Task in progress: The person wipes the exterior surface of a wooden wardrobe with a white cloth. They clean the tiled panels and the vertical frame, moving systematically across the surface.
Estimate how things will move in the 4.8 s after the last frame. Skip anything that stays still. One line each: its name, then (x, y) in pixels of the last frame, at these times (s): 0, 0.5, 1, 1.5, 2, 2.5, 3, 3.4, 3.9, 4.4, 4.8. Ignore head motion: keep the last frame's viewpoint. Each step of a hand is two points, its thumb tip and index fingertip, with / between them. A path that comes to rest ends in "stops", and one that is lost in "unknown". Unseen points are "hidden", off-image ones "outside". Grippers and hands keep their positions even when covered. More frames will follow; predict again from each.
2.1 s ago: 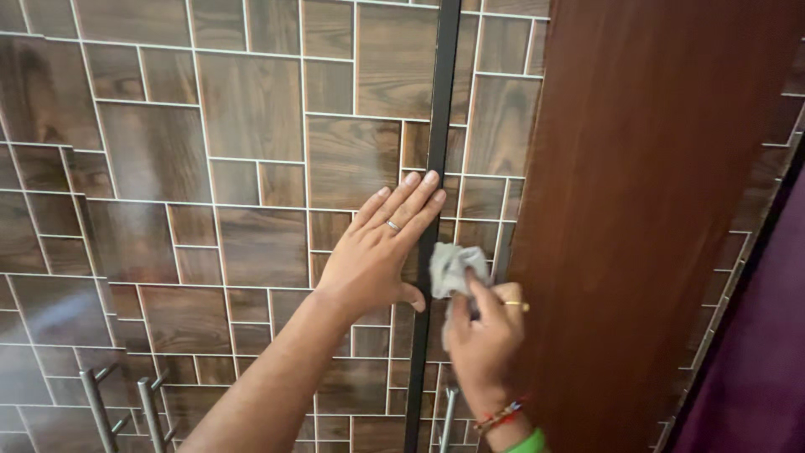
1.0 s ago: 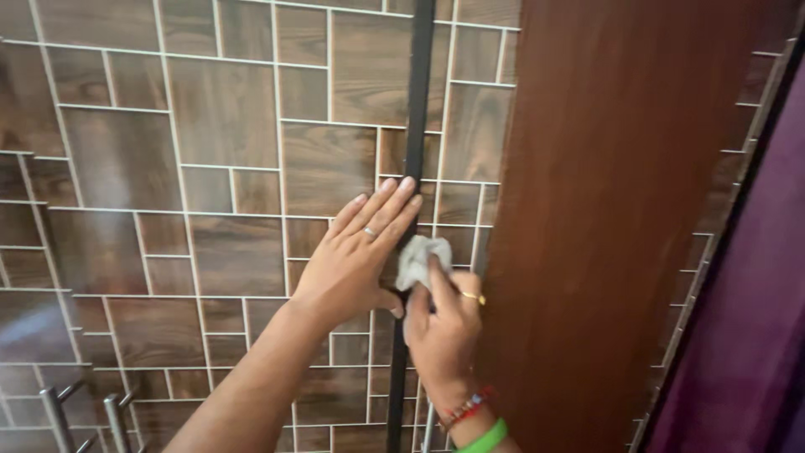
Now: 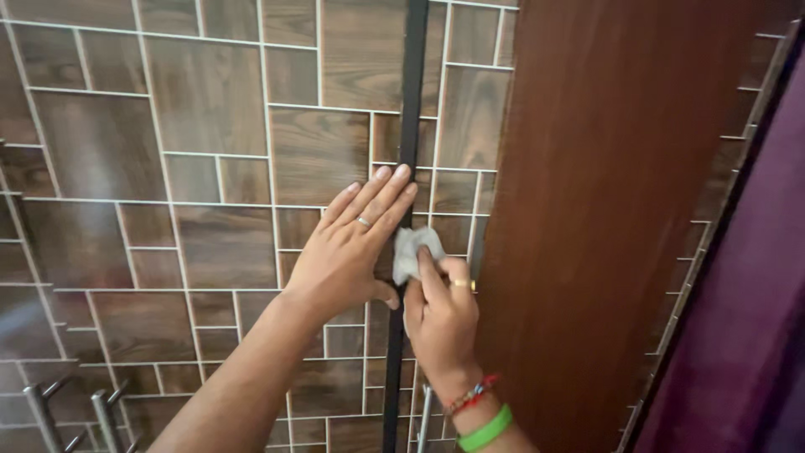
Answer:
crumpled white cloth: (416, 253) (426, 251) (425, 241) (427, 233) (429, 214) (424, 224) (425, 223) (435, 239) (427, 247) (432, 228) (456, 221)
right hand: (421, 275)/(423, 244) (431, 274)/(436, 245) (429, 266)/(433, 236) (433, 256)/(436, 229) (439, 238)/(438, 212) (429, 246)/(431, 223) (431, 248)/(434, 226) (440, 259)/(442, 239) (431, 265)/(433, 241) (436, 246)/(439, 225) (454, 244)/(459, 220)

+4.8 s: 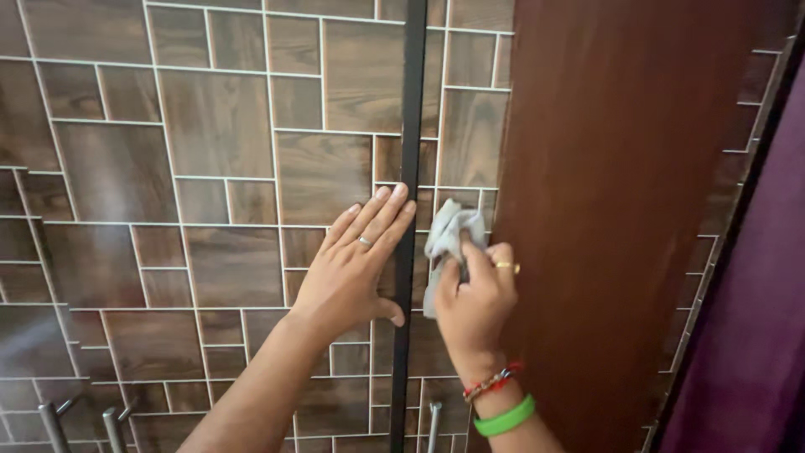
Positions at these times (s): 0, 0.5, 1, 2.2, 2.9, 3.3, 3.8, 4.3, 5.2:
crumpled white cloth: (454, 232) (460, 213) (454, 201) (452, 213) (424, 240) (450, 228) (449, 219) (449, 193) (459, 152)
left hand: (396, 324)/(410, 202) (397, 321)/(411, 199) (392, 321)/(406, 199) (392, 321)/(404, 199) (391, 320)/(403, 199) (390, 323)/(402, 199) (389, 321)/(401, 198) (385, 315)/(399, 196) (400, 280)/(411, 202)
right hand: (453, 254)/(456, 231) (457, 238)/(460, 218) (456, 228)/(458, 210) (454, 237)/(455, 216) (429, 255)/(431, 234) (449, 246)/(451, 229) (449, 238)/(449, 224) (448, 216)/(448, 201) (464, 183)/(467, 170)

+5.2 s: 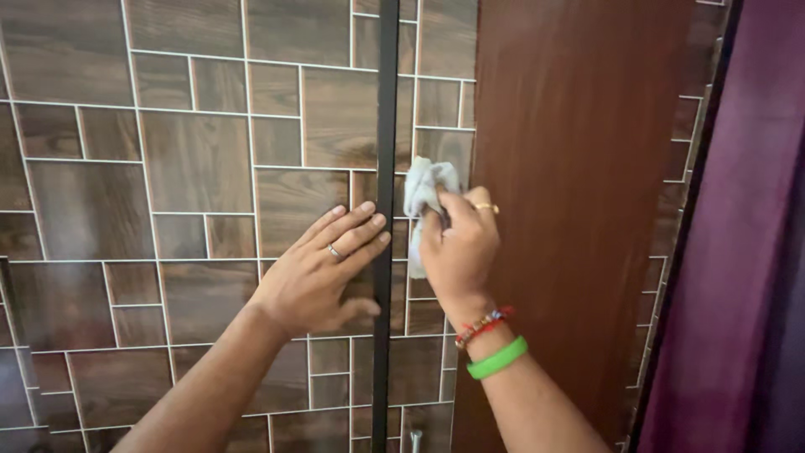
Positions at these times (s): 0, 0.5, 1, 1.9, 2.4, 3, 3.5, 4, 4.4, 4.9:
crumpled white cloth: (429, 187) (429, 171) (423, 153) (417, 177) (424, 175) (437, 129) (429, 135) (444, 143) (450, 114) (446, 79)
left hand: (379, 307)/(388, 233) (385, 265)/(391, 224) (380, 265)/(387, 222) (386, 270)/(390, 220) (389, 276)/(394, 222) (439, 197)/(427, 150) (446, 169)/(425, 124) (456, 180)/(448, 144) (453, 156)/(457, 123) (446, 127)/(453, 93)
right hand: (435, 215)/(437, 203) (434, 198)/(436, 182) (429, 183)/(433, 156) (427, 196)/(417, 167) (432, 193)/(424, 166) (432, 174)/(434, 129) (570, 92)/(553, 90) (548, 91)/(549, 87) (534, 99)/(539, 92) (534, 101)/(541, 93)

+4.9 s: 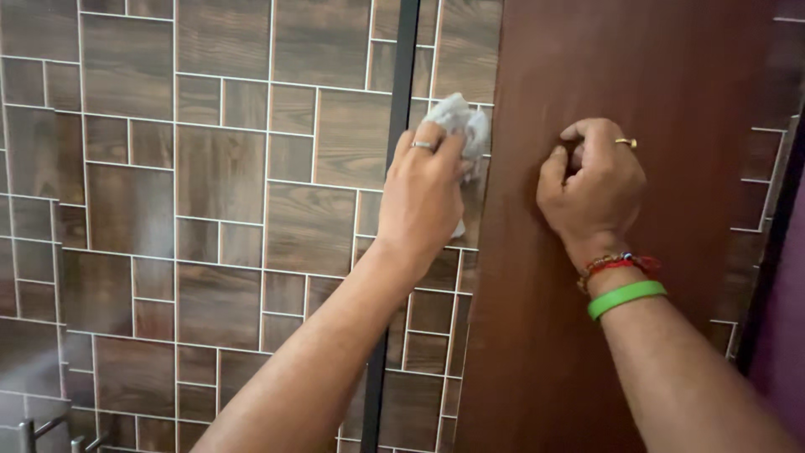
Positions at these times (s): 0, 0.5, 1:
crumpled white cloth: (458, 126) (461, 121) (466, 87)
left hand: (456, 170)/(463, 139) (458, 159)/(468, 133) (459, 123)/(467, 101)

